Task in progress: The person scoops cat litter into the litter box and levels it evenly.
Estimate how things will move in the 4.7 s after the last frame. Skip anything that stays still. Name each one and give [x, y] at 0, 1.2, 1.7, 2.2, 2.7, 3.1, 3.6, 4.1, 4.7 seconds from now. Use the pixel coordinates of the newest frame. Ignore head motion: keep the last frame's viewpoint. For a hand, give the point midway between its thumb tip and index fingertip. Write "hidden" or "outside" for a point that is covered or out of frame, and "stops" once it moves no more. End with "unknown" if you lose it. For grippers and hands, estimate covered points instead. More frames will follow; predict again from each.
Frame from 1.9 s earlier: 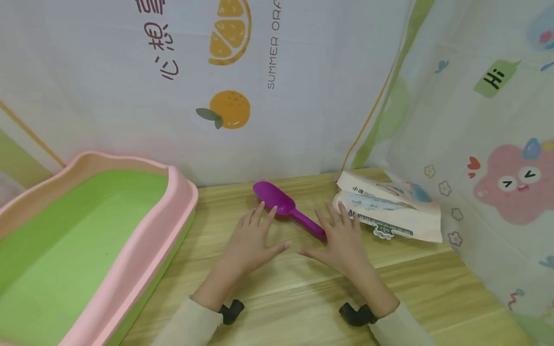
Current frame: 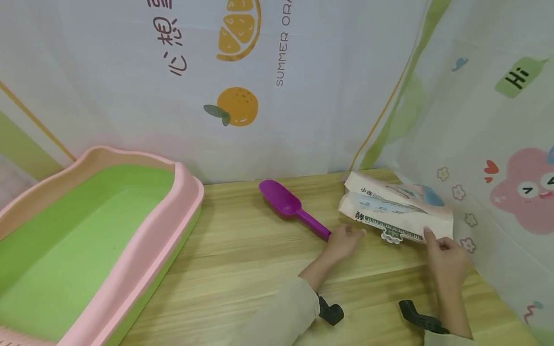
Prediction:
pale pink cat litter bag: [396, 207] [396, 207] [397, 208] [393, 208] [383, 210] [376, 211] [366, 215] [356, 218] [350, 220]
green and white bag clip: [391, 232] [391, 230] [392, 230] [387, 230] [376, 233] [366, 234] [357, 237] [344, 240] [336, 242]
left hand: [354, 228] [352, 215] [350, 213] [343, 213] [331, 216] [323, 217] [312, 219] [302, 220] [301, 225]
right hand: [426, 242] [452, 244] [444, 244] [439, 244] [428, 247] [419, 249] [405, 249] [382, 254] [374, 260]

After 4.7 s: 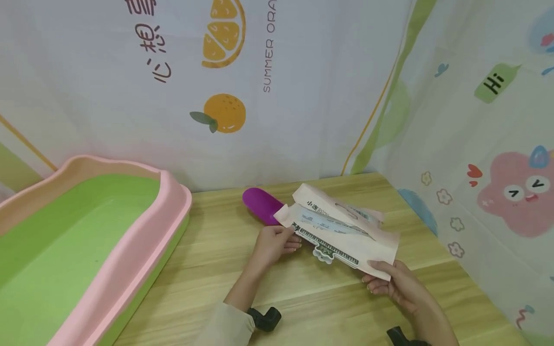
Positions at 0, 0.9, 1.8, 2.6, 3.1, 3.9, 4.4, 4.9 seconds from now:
green and white bag clip: [325, 249] [326, 250] [326, 251] [327, 253] [320, 254] [279, 266] [227, 257] [215, 260]
left hand: [292, 233] [321, 253] [322, 253] [322, 257] [314, 259] [274, 273] [219, 259] [207, 261]

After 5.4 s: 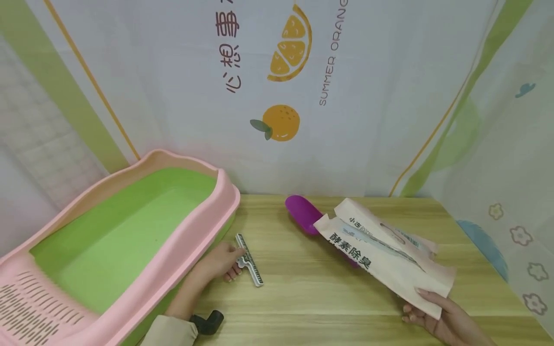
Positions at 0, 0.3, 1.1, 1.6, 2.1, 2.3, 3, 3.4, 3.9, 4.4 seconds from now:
left hand: [240, 259] [239, 252] [239, 257] [242, 251] [269, 245] [286, 244] [321, 218] [321, 224] [324, 230] [324, 236]
right hand: [410, 293] [410, 292] [411, 292] [412, 291] [412, 291] [412, 291] [420, 294] [432, 288] [422, 301] [417, 309]

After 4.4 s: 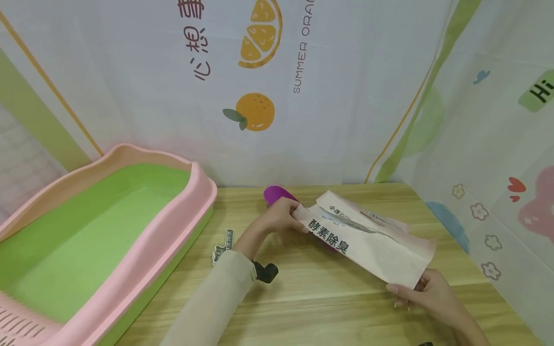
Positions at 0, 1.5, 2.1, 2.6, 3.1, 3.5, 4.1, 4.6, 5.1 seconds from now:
pale pink cat litter bag: [364, 236] [375, 232] [373, 232] [372, 235] [373, 236] [374, 236] [373, 236] [373, 225] [371, 238]
left hand: [303, 225] [297, 207] [344, 235] [342, 241] stops
right hand: [391, 287] [405, 268] [404, 270] [404, 273] [430, 265] [429, 241] [371, 231] [378, 228] [375, 237]

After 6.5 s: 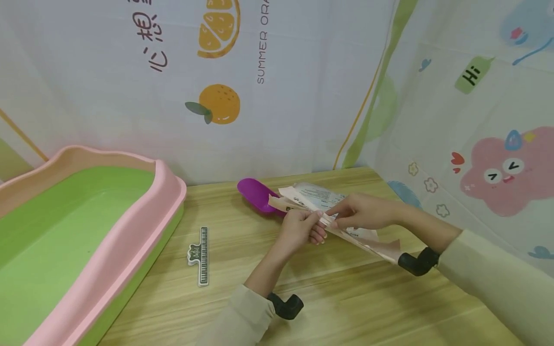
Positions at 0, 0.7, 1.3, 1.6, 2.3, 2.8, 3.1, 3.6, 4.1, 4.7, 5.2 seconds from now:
left hand: [321, 221] [320, 221] [320, 222] [320, 222] [313, 236] [311, 238] [313, 233] [307, 242] [307, 248] [289, 242] [287, 222]
right hand: [325, 220] [327, 222] [330, 226] [327, 224] [335, 210] [337, 207] [335, 219] [339, 202] [343, 178] [343, 167] [346, 170]

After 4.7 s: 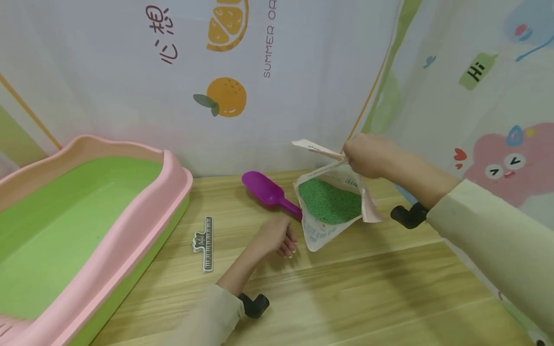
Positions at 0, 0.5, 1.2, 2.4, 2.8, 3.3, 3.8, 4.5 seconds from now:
purple plastic scoop: [274, 196] [274, 196] [278, 197] [252, 209] [267, 234] [289, 243] [292, 239] [298, 239]
left hand: [291, 232] [290, 214] [277, 214] [241, 236] [245, 262] [271, 274] [278, 261] [284, 268]
right hand: [346, 160] [349, 162] [349, 166] [349, 177] [350, 178] [347, 182] stops

